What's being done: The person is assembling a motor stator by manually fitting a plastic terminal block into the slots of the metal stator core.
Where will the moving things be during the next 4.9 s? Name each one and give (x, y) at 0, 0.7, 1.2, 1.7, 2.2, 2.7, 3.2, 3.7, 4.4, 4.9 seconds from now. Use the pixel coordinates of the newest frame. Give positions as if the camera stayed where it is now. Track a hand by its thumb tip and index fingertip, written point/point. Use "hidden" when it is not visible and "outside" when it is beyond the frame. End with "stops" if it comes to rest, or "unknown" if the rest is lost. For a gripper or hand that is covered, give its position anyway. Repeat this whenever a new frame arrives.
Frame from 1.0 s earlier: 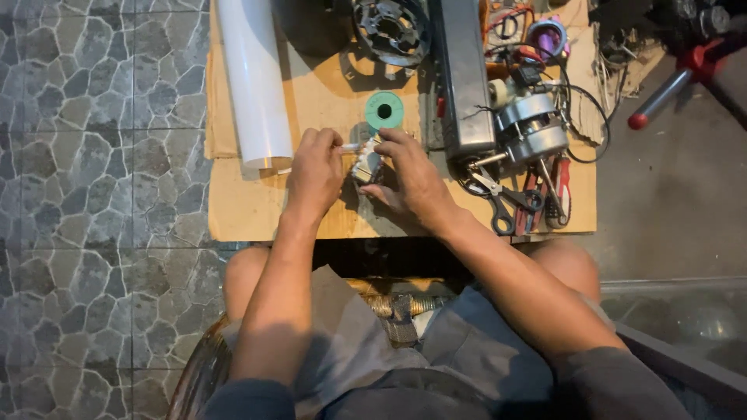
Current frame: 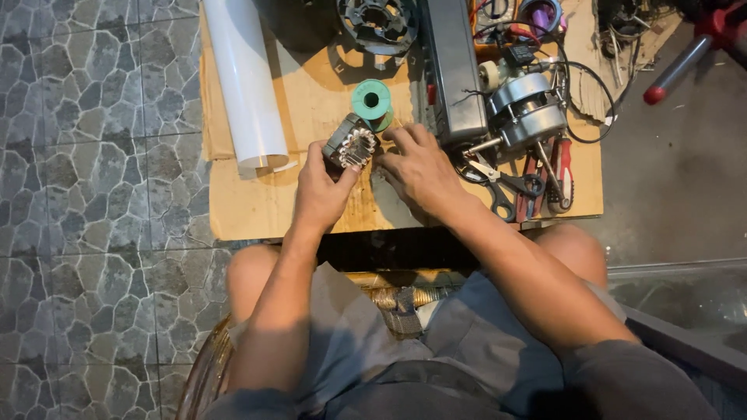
green spool of copper wire: (371, 102) (371, 102) (371, 102) (371, 102) (371, 102) (371, 102) (371, 102) (373, 108) (368, 92) outside
right hand: (384, 169)/(392, 166) (376, 165)/(386, 161) (383, 157)/(396, 155) (371, 160)/(371, 154) (385, 156)/(386, 154) (375, 155)/(378, 153) (378, 160)/(379, 161) (406, 130)/(354, 106) (365, 106)/(366, 69) (443, 4)/outside

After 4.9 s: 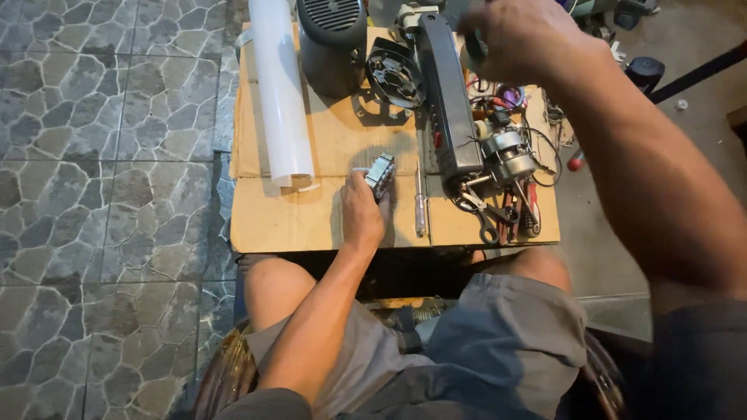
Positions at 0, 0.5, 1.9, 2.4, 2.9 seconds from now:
green spool of copper wire: (476, 47) (470, 6) (404, 125) stops
right hand: (476, 70)/(461, 39) (495, 39)/(480, 5) (400, 141)/(401, 135) (403, 184)/(405, 179) (396, 185)/(395, 183)

